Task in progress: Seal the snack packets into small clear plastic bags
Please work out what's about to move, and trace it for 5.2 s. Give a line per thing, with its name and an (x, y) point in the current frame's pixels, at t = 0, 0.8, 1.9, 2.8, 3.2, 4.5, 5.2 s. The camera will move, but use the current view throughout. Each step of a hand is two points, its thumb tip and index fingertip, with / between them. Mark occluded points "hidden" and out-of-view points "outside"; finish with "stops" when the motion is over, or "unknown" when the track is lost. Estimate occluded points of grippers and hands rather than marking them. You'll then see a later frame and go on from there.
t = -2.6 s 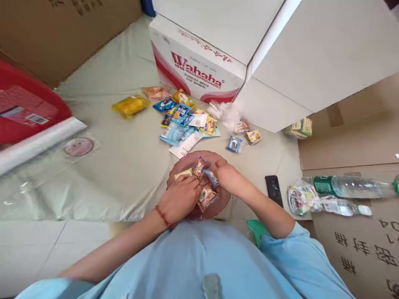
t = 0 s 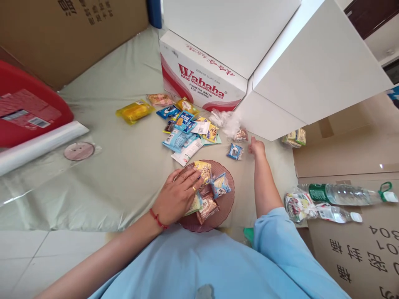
pink scalloped bowl: (204, 195) (204, 195) (204, 195) (204, 195) (204, 195) (258, 153) (260, 148)
small yellow snack packet: (203, 172) (205, 169) (205, 169) (205, 169) (205, 169) (267, 148) (269, 144)
pinkish-brown snack packet with round logo: (241, 135) (238, 175) (186, 191) (187, 196) (188, 196) (251, 142) (253, 137)
small dark blue snack packet: (235, 151) (235, 151) (235, 151) (221, 198) (206, 193) (256, 156) (256, 149)
small pale blue biscuit packet: (220, 186) (220, 186) (220, 186) (220, 186) (220, 186) (263, 165) (263, 160)
reddish-brown biscuit packet: (208, 208) (208, 208) (208, 208) (208, 208) (208, 208) (247, 158) (247, 152)
left hand: (195, 188)/(206, 181) (197, 184)/(205, 171) (189, 203)/(194, 205) (178, 189)/(171, 193) (175, 194)/(170, 203) (165, 202)/(170, 194) (161, 202)/(168, 196)
right hand: (250, 134)/(248, 140) (245, 171)/(242, 170) (227, 172)/(221, 169) (226, 192)/(223, 187) (209, 188)/(209, 188) (259, 166)/(259, 166) (230, 144)/(230, 145)

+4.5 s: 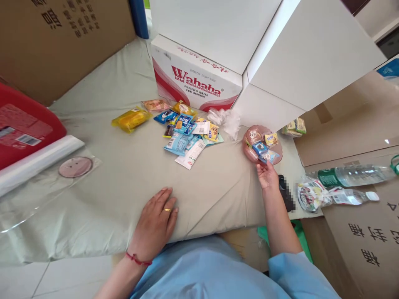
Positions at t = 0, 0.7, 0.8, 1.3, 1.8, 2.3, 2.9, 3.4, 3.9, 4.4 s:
thin clear plastic wrap: (232, 127) (233, 130) (231, 145) (214, 156) (203, 165) (204, 165) (207, 160) (212, 166) (203, 169) (205, 160)
left hand: (175, 209)/(179, 199) (171, 209)/(178, 201) (170, 208)/(177, 201) (184, 191)/(185, 196) (204, 166)/(195, 161) (188, 164)/(186, 158) (189, 154)/(184, 158) (203, 165)/(196, 163) (192, 154)/(181, 157) (192, 154)/(182, 160)
right hand: (265, 158)/(265, 159) (232, 140)/(233, 142) (236, 145)/(237, 147) (219, 158)/(220, 157) (209, 164)/(210, 166) (225, 159)/(226, 160) (222, 152)/(220, 152) (218, 156)/(217, 155) (217, 160)/(217, 154) (219, 156)/(217, 157)

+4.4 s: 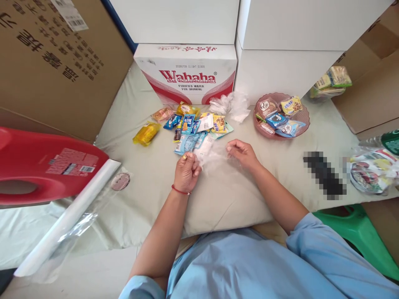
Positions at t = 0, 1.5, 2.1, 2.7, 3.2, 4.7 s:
thin clear plastic wrap: (214, 156) (213, 159) (204, 174) (225, 165) (214, 168) (222, 173)
left hand: (195, 154)/(192, 161) (197, 185)/(191, 188) (213, 178)/(196, 168) (194, 187)/(190, 178) (190, 167)/(189, 173) (193, 178)/(188, 176)
right hand: (226, 148)/(226, 150) (222, 154)/(228, 153) (214, 168)/(218, 168) (217, 158)/(218, 162) (216, 164)/(219, 165) (228, 174)/(222, 168)

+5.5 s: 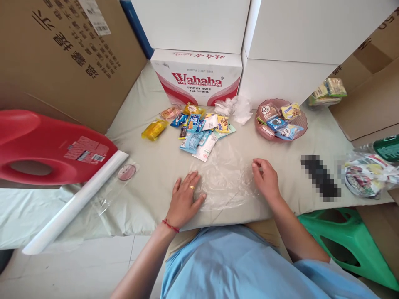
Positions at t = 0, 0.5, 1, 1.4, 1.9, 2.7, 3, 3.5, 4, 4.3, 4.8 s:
thin clear plastic wrap: (226, 179) (227, 182) (228, 184) (226, 181) (223, 181) (216, 192) (216, 192) (216, 192) (216, 192) (216, 192) (213, 189)
light blue snack packet with barcode: (191, 142) (191, 142) (191, 142) (191, 142) (191, 142) (192, 149) (202, 130) (218, 185) (216, 183) (219, 182) (220, 183)
left hand: (203, 193)/(201, 176) (204, 199)/(198, 176) (192, 181)/(198, 176) (196, 179)/(199, 176) (202, 176)/(202, 165) (196, 207)/(204, 180) (195, 207)/(201, 177) (194, 204)/(199, 177) (185, 203)/(191, 177) (174, 203)/(180, 183) (181, 220)/(188, 216)
right hand: (251, 166)/(249, 161) (251, 153)/(251, 154) (201, 228)/(193, 221) (204, 212)/(197, 213) (211, 227)/(204, 226) (193, 144)/(183, 141) (203, 136)/(201, 128) (217, 194)/(211, 181) (213, 193)/(208, 178) (223, 193)/(218, 182) (242, 218)/(235, 211)

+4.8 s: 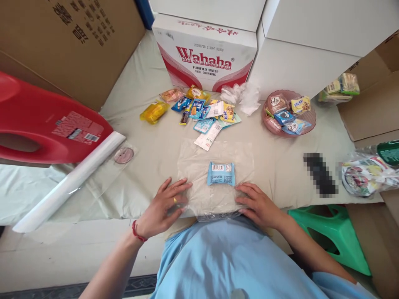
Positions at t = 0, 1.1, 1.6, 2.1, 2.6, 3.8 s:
thin clear plastic wrap: (216, 179) (212, 167) (212, 172) (218, 174) (222, 174) (222, 169)
left hand: (181, 207)/(188, 203) (222, 185)/(233, 173) (222, 184)/(232, 174) (189, 174)/(194, 178) (201, 169)/(194, 162) (224, 181)/(228, 178)
right hand: (242, 208)/(235, 201) (216, 150)/(217, 139) (225, 171)/(223, 173) (224, 182)/(217, 181) (221, 184)/(212, 183) (226, 163)/(228, 165)

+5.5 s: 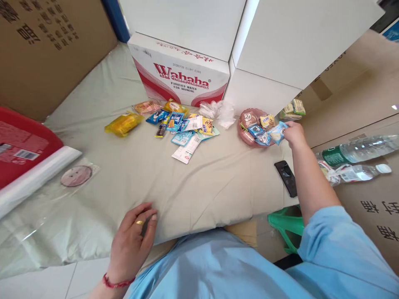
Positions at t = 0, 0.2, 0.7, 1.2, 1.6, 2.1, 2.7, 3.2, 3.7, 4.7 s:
thin clear plastic wrap: (226, 115) (226, 115) (226, 115) (224, 115) (211, 146) (209, 159) (194, 151) (192, 160) (197, 161) (209, 169)
left hand: (155, 217)/(158, 211) (157, 216)/(161, 210) (157, 215)/(161, 211) (141, 220)/(146, 216) (159, 167)/(166, 171) (204, 173)/(198, 152) (182, 151)/(181, 156) (186, 157)/(186, 160) (173, 149)/(173, 153) (190, 159)/(181, 145)

